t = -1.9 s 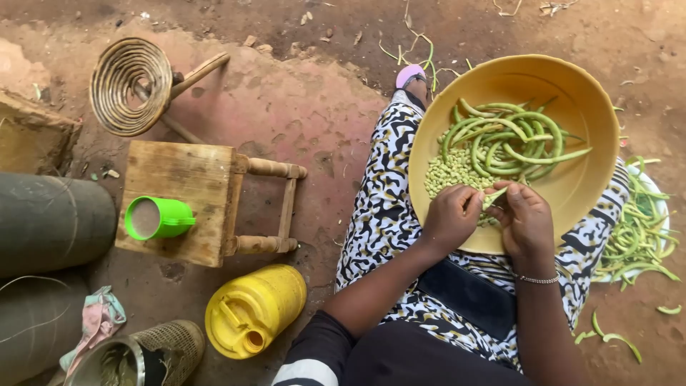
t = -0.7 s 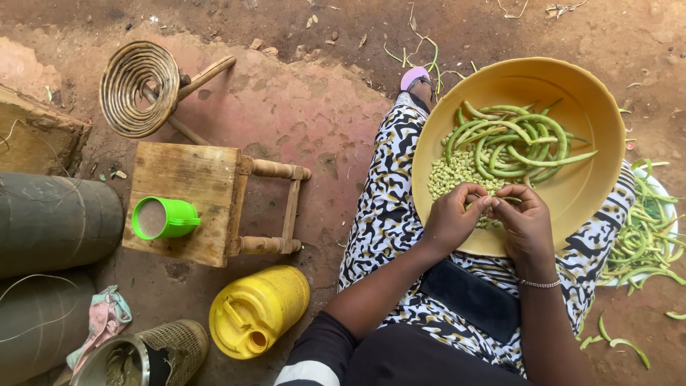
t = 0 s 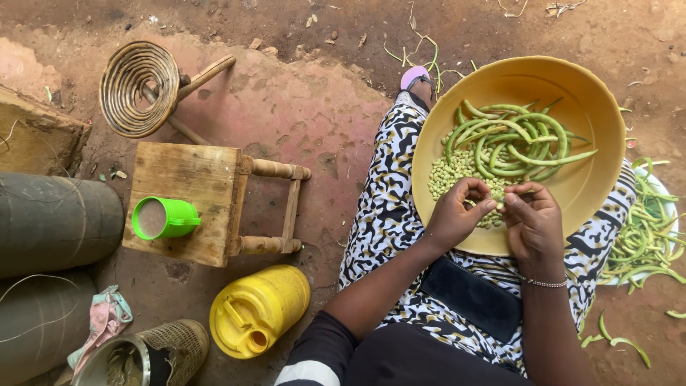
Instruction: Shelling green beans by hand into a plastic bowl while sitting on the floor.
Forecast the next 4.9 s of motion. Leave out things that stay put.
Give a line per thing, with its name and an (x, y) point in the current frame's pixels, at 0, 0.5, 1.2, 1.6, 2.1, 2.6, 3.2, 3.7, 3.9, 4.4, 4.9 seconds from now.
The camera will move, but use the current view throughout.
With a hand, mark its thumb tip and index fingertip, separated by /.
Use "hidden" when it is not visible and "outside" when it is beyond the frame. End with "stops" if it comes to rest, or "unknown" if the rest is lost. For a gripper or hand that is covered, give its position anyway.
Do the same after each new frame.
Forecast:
green bean pod: hidden hidden hidden hidden (504, 150) (512, 182) (531, 195) (519, 192) (521, 193) (529, 194) (502, 194)
left hand: (494, 203)/(488, 192) (490, 205)/(485, 190) (485, 196)/(487, 182) (465, 186)/(468, 169) (470, 183)/(466, 171) (489, 194)/(490, 184) (498, 209)/(490, 216) (498, 206)/(497, 215) (496, 207)/(497, 219) (500, 209)/(506, 227) (495, 204)/(492, 208)
right hand: (510, 195)/(521, 190) (517, 195)/(531, 193) (665, 316)/(655, 300) (557, 200)/(549, 195) (521, 140)/(519, 142) (521, 185)/(528, 178) (506, 191)/(504, 187) (507, 186)/(497, 185) (508, 188)/(496, 185) (517, 193)/(495, 187) (504, 192)/(507, 188)

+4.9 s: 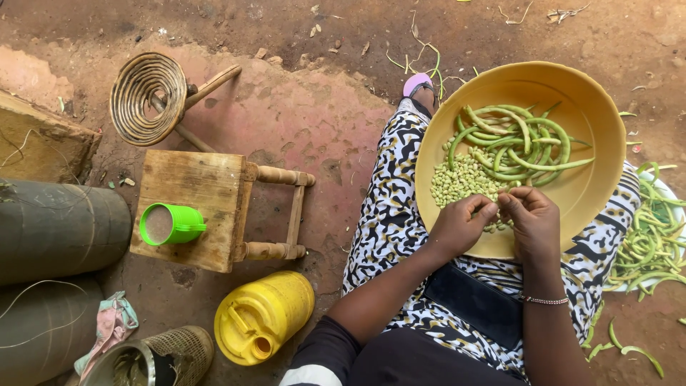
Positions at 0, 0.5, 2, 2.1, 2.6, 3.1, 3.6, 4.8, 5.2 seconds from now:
green bean pod: (502, 200) (496, 203) (493, 206) (494, 204) (490, 200) (489, 196) (482, 193) (520, 198) (522, 195)
left hand: (494, 210)/(492, 214) (490, 202)/(491, 209) (490, 203)/(489, 217) (490, 203)/(487, 217) (499, 206)/(480, 215) (486, 193)/(489, 189) (488, 196)/(484, 194) (489, 197)/(494, 199) (488, 198)/(496, 196)
right hand: (504, 198)/(507, 194) (497, 195)/(492, 199) (505, 193)/(496, 194) (504, 193)/(495, 192) (508, 196)/(503, 189) (496, 198)/(498, 190) (496, 201)/(493, 191) (511, 198)/(513, 193) (510, 201)/(514, 193)

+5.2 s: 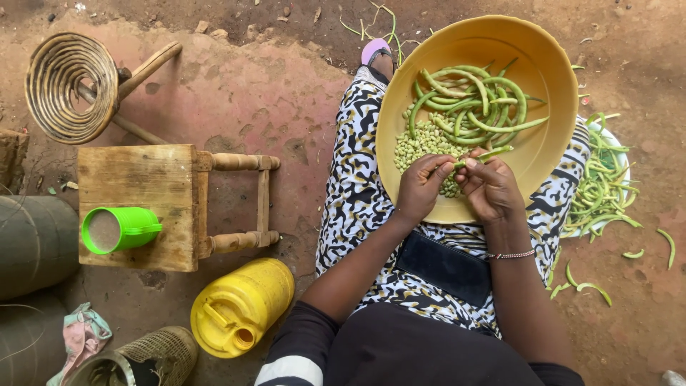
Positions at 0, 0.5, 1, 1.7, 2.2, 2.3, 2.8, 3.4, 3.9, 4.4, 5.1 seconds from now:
green bean pod: (481, 157) (477, 159) (474, 160) (454, 174) (463, 159) (466, 156) (468, 156) (466, 157) (470, 153) (472, 151) (466, 151)
left hand: (449, 164)/(457, 160) (447, 163)/(454, 161) (447, 162)/(453, 161) (411, 144)/(427, 151) (447, 159)/(449, 164) (450, 160)/(453, 161) (449, 163)/(449, 160) (443, 162)/(446, 159) (454, 164)/(449, 158) (449, 164)/(453, 168) (446, 156)/(448, 166)
right hand: (470, 163)/(474, 155) (466, 164)/(470, 154) (455, 163)/(460, 154) (451, 191)/(446, 186) (452, 168)/(456, 156) (458, 164)/(458, 155) (460, 157)/(458, 149) (453, 158)/(453, 153) (464, 157)/(464, 156) (465, 152)/(465, 154) (457, 159)/(459, 152)

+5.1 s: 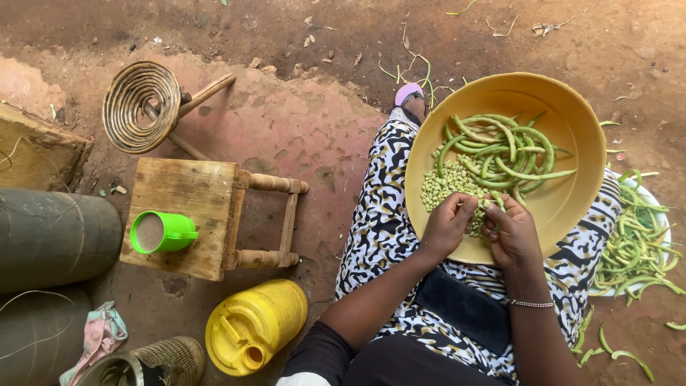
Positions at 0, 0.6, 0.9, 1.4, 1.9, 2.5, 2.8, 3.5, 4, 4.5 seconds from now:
green bean pod: (495, 197) (508, 198) (508, 200) (503, 206) (494, 201) (635, 299) hidden hidden hidden hidden
green bean pod: hidden hidden hidden hidden hidden hidden hidden (598, 123) (458, 207) (459, 207)
left hand: (475, 200)/(477, 210) (482, 209)/(481, 208) (484, 206)/(484, 208) (474, 203)/(484, 212) (484, 203)/(486, 219) (455, 190)/(459, 185) (462, 191)/(469, 187) (473, 200)/(478, 195) (467, 197)/(479, 195) (451, 190)/(469, 195)
right hand: (486, 203)/(488, 198) (492, 198)/(499, 197) (491, 200)/(500, 197) (486, 210)/(498, 202) (493, 202)/(491, 198) (617, 299)/(639, 304) (559, 239)/(556, 227) (597, 133)/(593, 132) (482, 208)/(476, 230) (469, 220)/(458, 215)

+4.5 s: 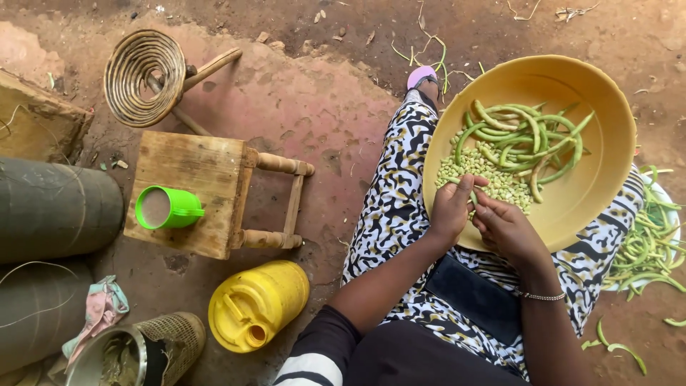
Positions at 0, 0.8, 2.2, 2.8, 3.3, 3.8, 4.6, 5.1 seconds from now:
green bean pod: (472, 193) (478, 188) (488, 180) (468, 168) (463, 172) (465, 174) (464, 177) (479, 191)
left hand: (464, 176)/(482, 182) (494, 188)/(489, 184) (509, 200)/(503, 183) (496, 195)/(488, 172) (494, 197)/(481, 183) (502, 199)/(489, 191) (489, 186)/(477, 186) (503, 200)/(495, 199)
right hand: (482, 207)/(470, 202) (519, 187)/(504, 188) (522, 183)/(503, 194) (512, 189)/(505, 191) (515, 191)/(511, 188) (517, 189)/(504, 195) (494, 196)/(492, 204) (530, 186)/(516, 199)

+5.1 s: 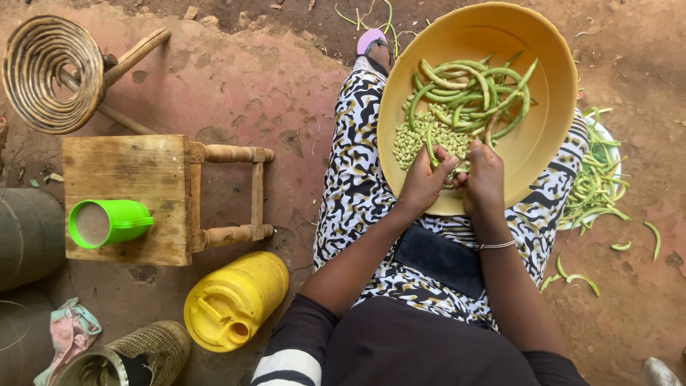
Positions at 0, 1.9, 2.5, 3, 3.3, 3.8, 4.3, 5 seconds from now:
green bean pod: (432, 153) (469, 162) (466, 163) (463, 165) (461, 165) (472, 151) (475, 149) (467, 156)
left hand: (456, 159)/(448, 159) (414, 180)/(422, 170) (468, 192)/(462, 188) (477, 196)/(463, 195) (473, 179)/(474, 169) (460, 164)/(471, 177) (461, 162)/(470, 169) (465, 168)/(464, 155)
right hand: (479, 141)/(468, 155) (414, 186)/(405, 184) (457, 146)/(453, 141) (443, 145)/(435, 134) (481, 127)/(484, 125) (542, 215)/(536, 205) (480, 145)/(466, 148) (478, 146)/(468, 151)

